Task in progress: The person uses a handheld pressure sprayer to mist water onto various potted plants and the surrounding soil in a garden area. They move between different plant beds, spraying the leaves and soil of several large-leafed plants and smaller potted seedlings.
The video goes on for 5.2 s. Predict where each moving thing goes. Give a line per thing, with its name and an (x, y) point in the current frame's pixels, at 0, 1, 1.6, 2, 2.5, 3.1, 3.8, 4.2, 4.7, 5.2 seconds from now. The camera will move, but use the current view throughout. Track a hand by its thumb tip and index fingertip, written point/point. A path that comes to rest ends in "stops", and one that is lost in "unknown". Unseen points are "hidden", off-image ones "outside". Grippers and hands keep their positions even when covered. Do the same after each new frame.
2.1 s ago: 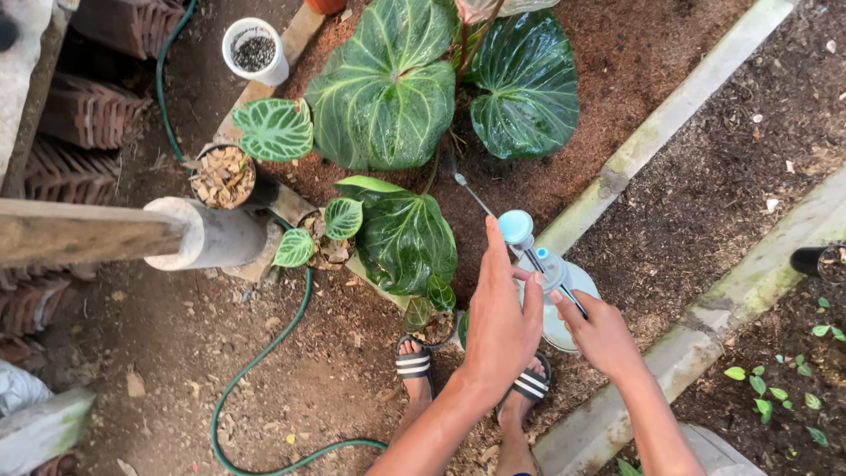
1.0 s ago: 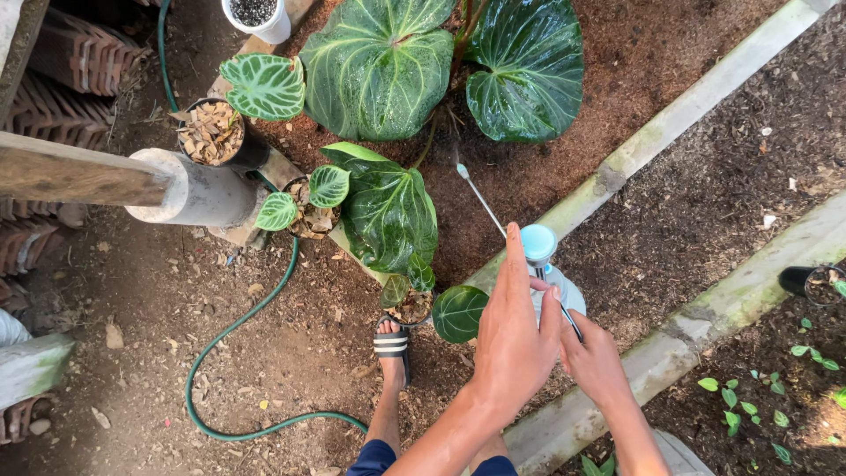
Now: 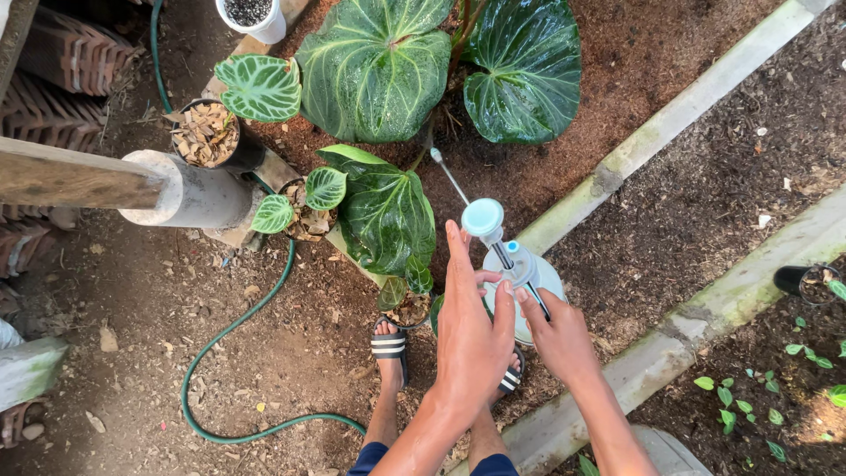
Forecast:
white and blue pressure sprayer: (524, 278) (545, 275) (538, 266) (533, 262) (551, 245) (557, 188) (557, 160) (543, 167) (556, 166) (550, 180)
left hand: (506, 286)/(444, 225) (540, 292)/(493, 226) (543, 284)/(497, 218) (524, 276)/(480, 211) (427, 154)/(375, 99) (363, 43)/outside (311, 9)/outside (307, 13)/outside (311, 20)/outside (316, 19)/outside
right hand: (523, 293)/(529, 316) (554, 295)/(547, 314) (550, 286)/(546, 299) (541, 281)/(545, 296) (559, 276)/(565, 283) (568, 226)/(574, 235) (565, 195)/(563, 206) (549, 199)/(557, 212) (568, 199)/(571, 209) (569, 213)/(568, 226)

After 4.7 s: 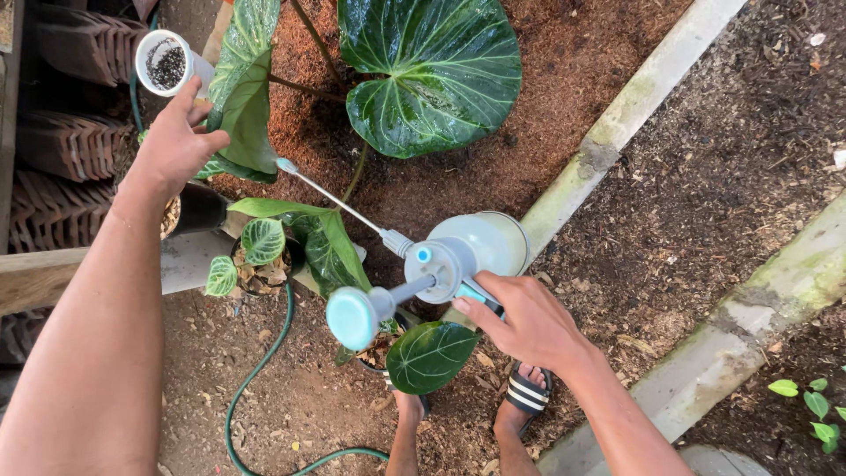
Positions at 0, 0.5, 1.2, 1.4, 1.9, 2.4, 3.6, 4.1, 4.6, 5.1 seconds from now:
white and blue pressure sprayer: (452, 264) (453, 276) (447, 283) (422, 291) (374, 351) (382, 371) (314, 338) (311, 305) (291, 271) (309, 341)
left hand: (226, 140)/(192, 79) (230, 139)/(191, 77) (269, 150)/(199, 80) (275, 156)/(202, 84) (272, 165)/(236, 101) (263, 164)/(249, 117) outside outside unknown
right hand: (460, 304)/(479, 306) (467, 315)/(483, 321) (461, 331)/(469, 340) (432, 341)/(443, 349) (375, 390)/(374, 420) (394, 409)/(377, 430) (288, 396)/(289, 393) (284, 354)/(289, 355) (263, 315)/(271, 323) (290, 386)/(291, 391)

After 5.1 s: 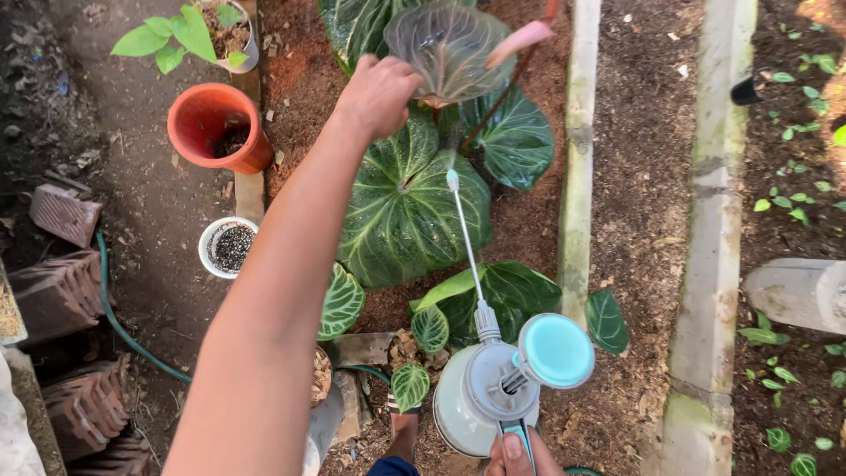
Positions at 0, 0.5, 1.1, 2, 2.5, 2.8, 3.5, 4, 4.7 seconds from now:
white and blue pressure sprayer: (492, 390) (528, 449) (589, 469) (567, 379) (579, 305) (571, 319) (586, 424) outside outside
left hand: (399, 103)/(418, 88) (413, 271)/(410, 242) outside/(700, 462) (447, 131)/(456, 103) (426, 110)/(431, 94) (435, 115)/(436, 98) (505, 208)/(490, 180) outside outside
right hand: (513, 436)/(501, 445) outside outside (575, 408)/(572, 403) (584, 341)/(576, 333) (578, 356)/(578, 355) (591, 451)/(583, 436) outside outside/(726, 470)

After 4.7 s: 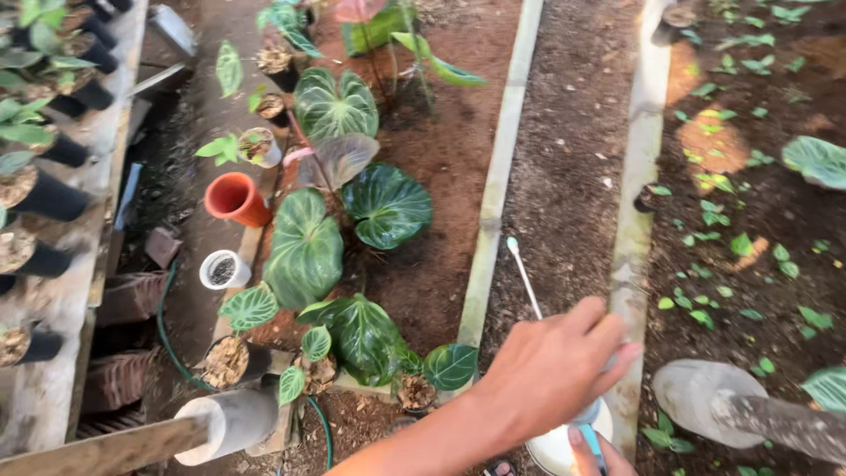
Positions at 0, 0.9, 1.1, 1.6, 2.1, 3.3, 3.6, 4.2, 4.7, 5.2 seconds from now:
white and blue pressure sprayer: (571, 426) (562, 259) (581, 284) (522, 213) (508, 163) (530, 176) (532, 189) (560, 187) (545, 205) (571, 213)
left hand: (624, 357)/(597, 347) (632, 245)/(602, 249) (596, 245)/(558, 210) (508, 190)/(485, 169) (485, 174)/(469, 157) (485, 170)/(470, 159) (456, 174)/(442, 163) (467, 234)/(458, 226) (472, 255)/(455, 245) (484, 242)/(467, 233)
right hand: (573, 431)/(571, 426) (545, 293)/(541, 309) (564, 284)/(560, 303) (537, 221)/(531, 242) (529, 167)/(520, 187) (549, 172)/(544, 192) (559, 194)/(562, 210) (580, 184)/(597, 196) (550, 196)/(578, 206) (583, 203)/(600, 224)

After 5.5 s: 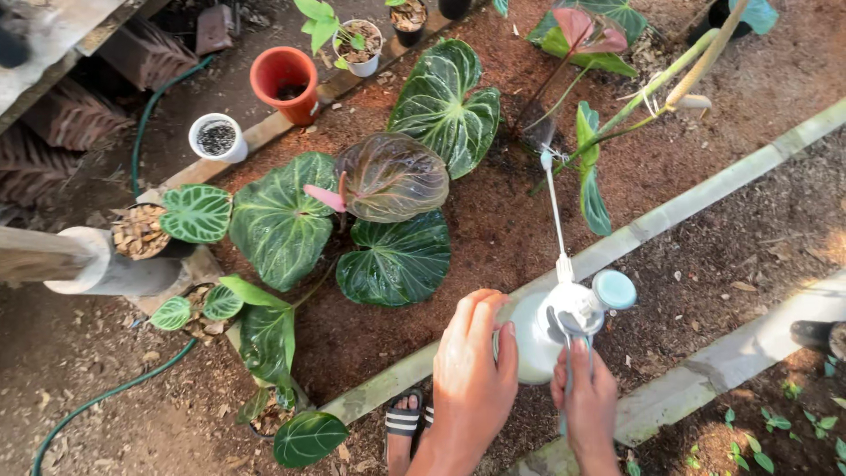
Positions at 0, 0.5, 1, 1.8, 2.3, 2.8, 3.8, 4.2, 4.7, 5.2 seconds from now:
white and blue pressure sprayer: (555, 324) (547, 227) (551, 203) (518, 239) (524, 239) (528, 235) (504, 205) (519, 216) (532, 225) (534, 227)
left hand: (506, 328)/(499, 301) (475, 318)/(472, 294) (470, 314)/(468, 294) (467, 311)/(467, 291) (496, 284)/(495, 260) (508, 279)/(508, 256) (526, 188)/(518, 140) (532, 220)/(527, 172) (525, 247)/(521, 199) (524, 247)/(520, 200)
right hand: (580, 343)/(559, 363) (576, 240)/(555, 259) (590, 207)/(563, 226) (546, 235)/(529, 256) (546, 234)/(531, 257) (541, 228)/(531, 252) (506, 208)/(503, 226) (521, 215)/(512, 235) (540, 219)/(530, 242) (545, 228)/(534, 251)

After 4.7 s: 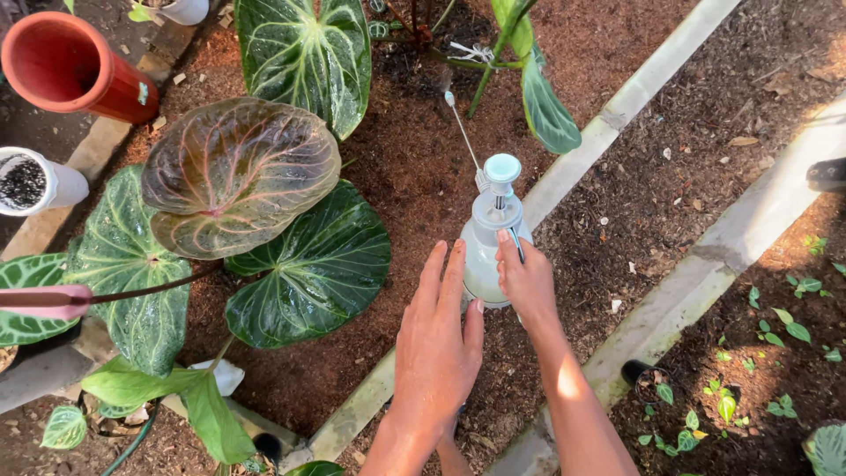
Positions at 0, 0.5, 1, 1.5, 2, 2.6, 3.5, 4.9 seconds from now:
white and blue pressure sprayer: (496, 242) (497, 245) (502, 250) (508, 295) outside outside (830, 362) (753, 11)
left hand: (473, 306)/(454, 245) (472, 307)/(453, 247) (465, 315)/(444, 255) (511, 327)/(473, 256) outside unknown
right hand: (502, 233)/(498, 262) (510, 245)/(504, 273) (514, 248)/(509, 277) (515, 311)/(509, 325) (542, 463)/(540, 430) outside outside/(824, 391) (789, 18)/(775, 52)

